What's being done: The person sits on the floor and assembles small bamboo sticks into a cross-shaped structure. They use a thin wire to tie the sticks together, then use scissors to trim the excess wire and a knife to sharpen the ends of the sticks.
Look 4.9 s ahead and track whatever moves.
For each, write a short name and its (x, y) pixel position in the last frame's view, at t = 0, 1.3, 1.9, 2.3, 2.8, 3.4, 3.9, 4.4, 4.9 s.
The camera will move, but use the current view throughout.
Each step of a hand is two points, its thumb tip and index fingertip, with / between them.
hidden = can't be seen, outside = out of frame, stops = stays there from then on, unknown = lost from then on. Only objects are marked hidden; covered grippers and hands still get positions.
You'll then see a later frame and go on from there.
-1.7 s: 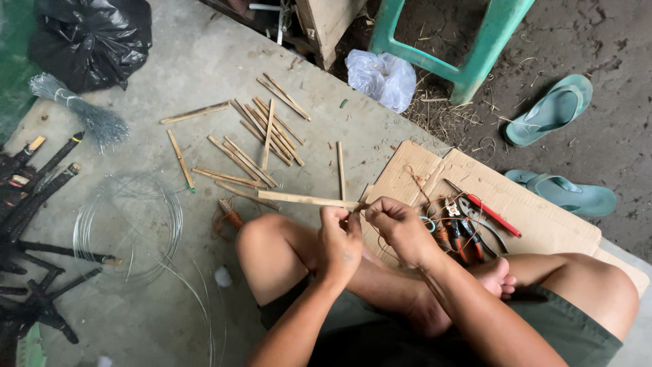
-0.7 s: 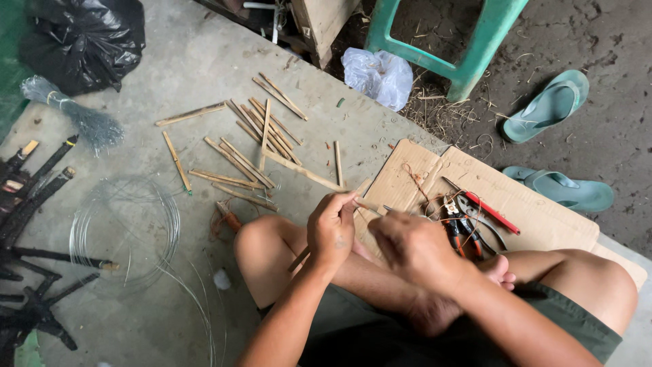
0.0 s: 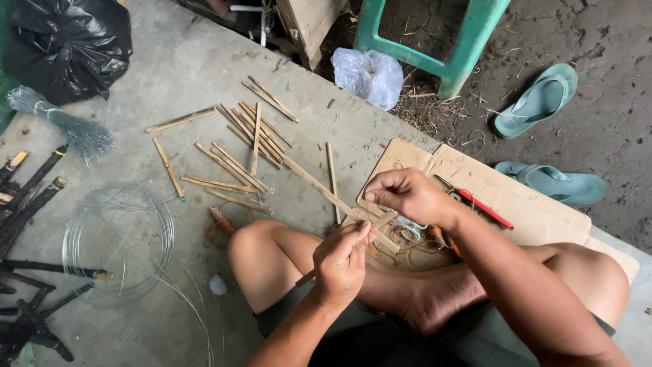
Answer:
crossed pair of bamboo sticks: (359, 217) (367, 208) (360, 227) (360, 213) (365, 265) (385, 212) (362, 224) (363, 230) (375, 238)
thin orange tying string: (367, 212) (360, 207) (360, 212) (360, 216) hidden hidden (369, 239) (368, 242) (374, 250)
left hand: (365, 233)/(367, 226) (352, 203)/(352, 204) (350, 219)/(350, 216) (358, 220)/(356, 215) (350, 239)/(351, 222) (336, 262)/(341, 243) (364, 242)/(362, 242) (364, 241)/(360, 239) (367, 248)/(366, 243)
right hand: (370, 197)/(367, 198) (368, 205)/(370, 219) (366, 231)/(370, 229) (363, 223)/(361, 212) (363, 243)/(361, 234) (359, 273)/(358, 262) (373, 236)/(372, 235) (374, 244)/(370, 239) (378, 249)/(375, 252)

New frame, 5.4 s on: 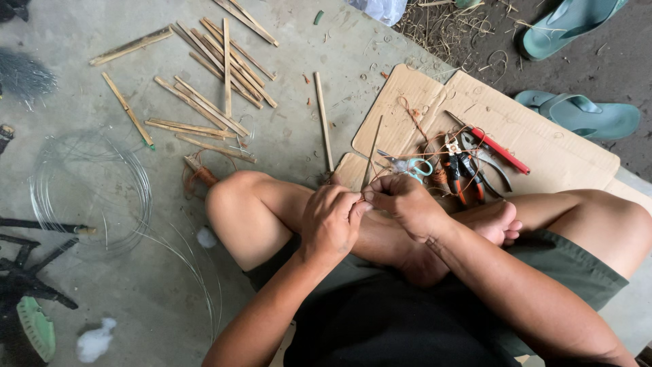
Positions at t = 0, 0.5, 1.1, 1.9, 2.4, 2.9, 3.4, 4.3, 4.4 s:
crossed pair of bamboo sticks: (367, 180) (358, 201) (369, 253) (366, 219) (356, 218) (353, 217) (350, 194) (365, 171) (363, 169)
thin orange tying string: (365, 197) (357, 203) (369, 258) (363, 219) (355, 216) (355, 217) (352, 200) (361, 176) (360, 174)
left hand: (367, 204)/(359, 196) (340, 185)/(342, 189) (357, 233)/(351, 239) (366, 206)/(364, 214) (351, 195)/(356, 189) (355, 213)/(357, 189) (344, 213)/(347, 189) (359, 181)/(351, 174) (363, 186)/(352, 175)
right hand: (367, 197)/(366, 198) (365, 203)/(363, 199) (382, 259)/(395, 261) (366, 230)/(363, 210) (361, 231)/(358, 227) (363, 223)/(360, 221) (364, 203)/(366, 194) (368, 173)/(364, 174) (368, 174)/(363, 175)

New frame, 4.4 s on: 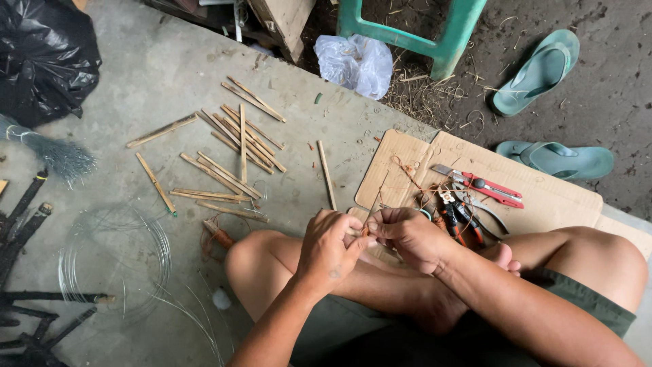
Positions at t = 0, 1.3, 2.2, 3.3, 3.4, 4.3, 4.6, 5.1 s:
crossed pair of bamboo sticks: (369, 224) (374, 261) (356, 249) (357, 224) (358, 220) (373, 226) (370, 218) (356, 226)
thin orange tying string: (366, 229) (375, 261) (355, 259) (357, 223) (357, 219) (374, 222) (370, 221) (356, 229)
left hand: (369, 239)/(359, 230) (363, 239)/(357, 250) (356, 232)/(353, 238) (351, 229)/(344, 199) (350, 225)/(343, 198) (377, 225)/(370, 224) (357, 207)/(357, 211) (344, 205)/(346, 209)
right hand: (373, 229)/(369, 230) (395, 262)/(380, 258) (360, 269)/(356, 264) (366, 221)/(365, 217) (366, 219)/(363, 217) (377, 220)/(376, 222) (380, 223)/(379, 224) (364, 243)/(367, 235)

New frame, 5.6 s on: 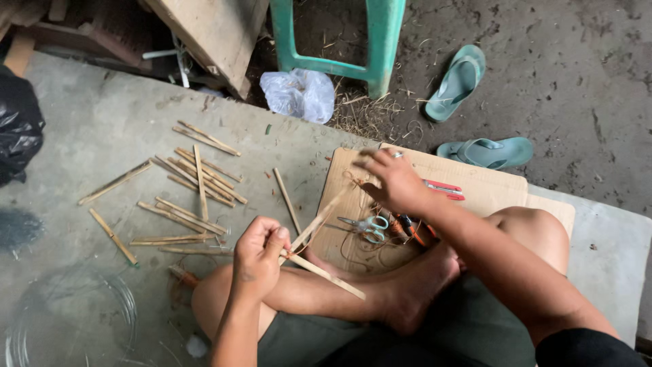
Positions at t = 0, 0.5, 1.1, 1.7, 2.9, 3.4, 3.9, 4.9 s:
crossed pair of bamboo sticks: (291, 252) (270, 251) (199, 240) (235, 205) (284, 235) (267, 216) (283, 237) (277, 240)
thin orange tying string: (286, 254) (266, 252) (250, 231) (230, 206) (281, 237) (264, 213) (284, 237) (299, 228)
red utility knife: (437, 189) (409, 187) (544, 167) (504, 198) (498, 211) stops
blue lighter: hidden hidden hidden (540, 258) (339, 265) (306, 260) (319, 251) hidden
left hand: (284, 230)/(283, 235) (264, 233)/(262, 237) (448, 237)/(472, 255) (454, 248)/(463, 263) (275, 204)/(270, 206) (273, 229)/(269, 213) (281, 240)/(273, 229) (289, 235)/(283, 238)
right hand: (369, 189)/(359, 166) (431, 192)/(420, 187) (549, 187)/(554, 180) (524, 218)/(524, 197) (325, 287)/(312, 266) (288, 273)/(280, 269) (298, 258)/(294, 247) (341, 207)/(335, 201)

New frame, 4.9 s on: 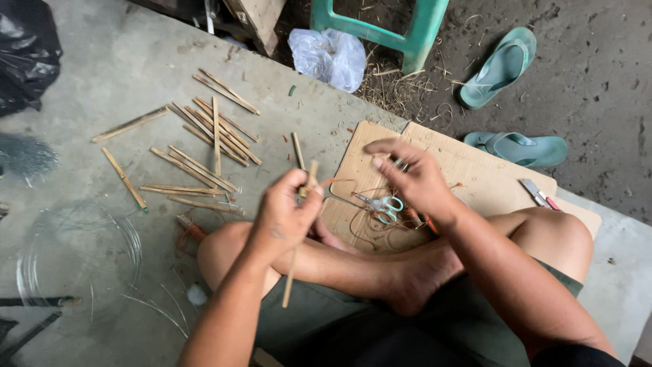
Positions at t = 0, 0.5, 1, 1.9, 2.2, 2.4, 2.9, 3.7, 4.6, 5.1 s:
crossed pair of bamboo sticks: (308, 192) (285, 153) (294, 176) (328, 163) (336, 171) (343, 180) (321, 161) (332, 176) (317, 172) (334, 169)
thin orange tying string: (331, 183) (306, 143) (311, 174) (346, 163) (351, 168) (352, 175) (340, 157) (347, 176) (321, 172) (340, 169)
scissors with light blue handles: (380, 206) (383, 242) (386, 291) (389, 214) (368, 196) (383, 185) (371, 215) (373, 210) (375, 198) (383, 214)
blue lighter: hidden hidden hidden (396, 240) (381, 233) (376, 223) hidden hidden hidden (381, 180)
left hand: (320, 189)/(314, 191) (296, 148)/(288, 148) (304, 175)/(298, 179) (337, 161)/(338, 163) (345, 169)/(344, 172) (352, 179)/(345, 177) (332, 157)/(332, 162) (341, 174)/(346, 174) (327, 170)/(331, 165) (346, 170)/(352, 167)
right hand: (377, 169)/(371, 162) (381, 215)/(383, 204) (394, 264)/(394, 267) (394, 214)/(365, 193) (368, 195)/(354, 201) (361, 191)/(363, 177) (364, 230)/(341, 206) (357, 224)/(343, 200) (383, 208)/(382, 190) (389, 155)/(366, 178)

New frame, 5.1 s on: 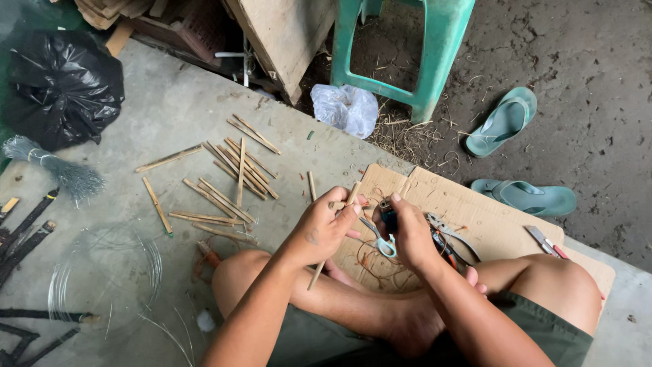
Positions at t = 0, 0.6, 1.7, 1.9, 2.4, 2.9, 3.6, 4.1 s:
crossed pair of bamboo sticks: (346, 205) (351, 207) (351, 207) (351, 207) (351, 207) (352, 219) (347, 197) (350, 207)
blue lighter: (389, 218) (381, 216) (378, 220) (377, 220) (376, 221) (413, 205) (435, 216) (448, 205)
left hand: (356, 207)/(363, 204) (362, 207)/(367, 205) (361, 209)/(366, 205) (361, 210)/(366, 206) (361, 210)/(366, 207) (363, 222)/(371, 220) (349, 212)/(356, 207) (349, 226)/(352, 234)
right hand: (397, 195)/(376, 216) (390, 201)/(378, 216) (386, 200)/(376, 217) (386, 201)/(373, 218) (385, 201)/(371, 220) (419, 194)/(398, 193) (415, 224)/(414, 220) (435, 214)/(431, 205)

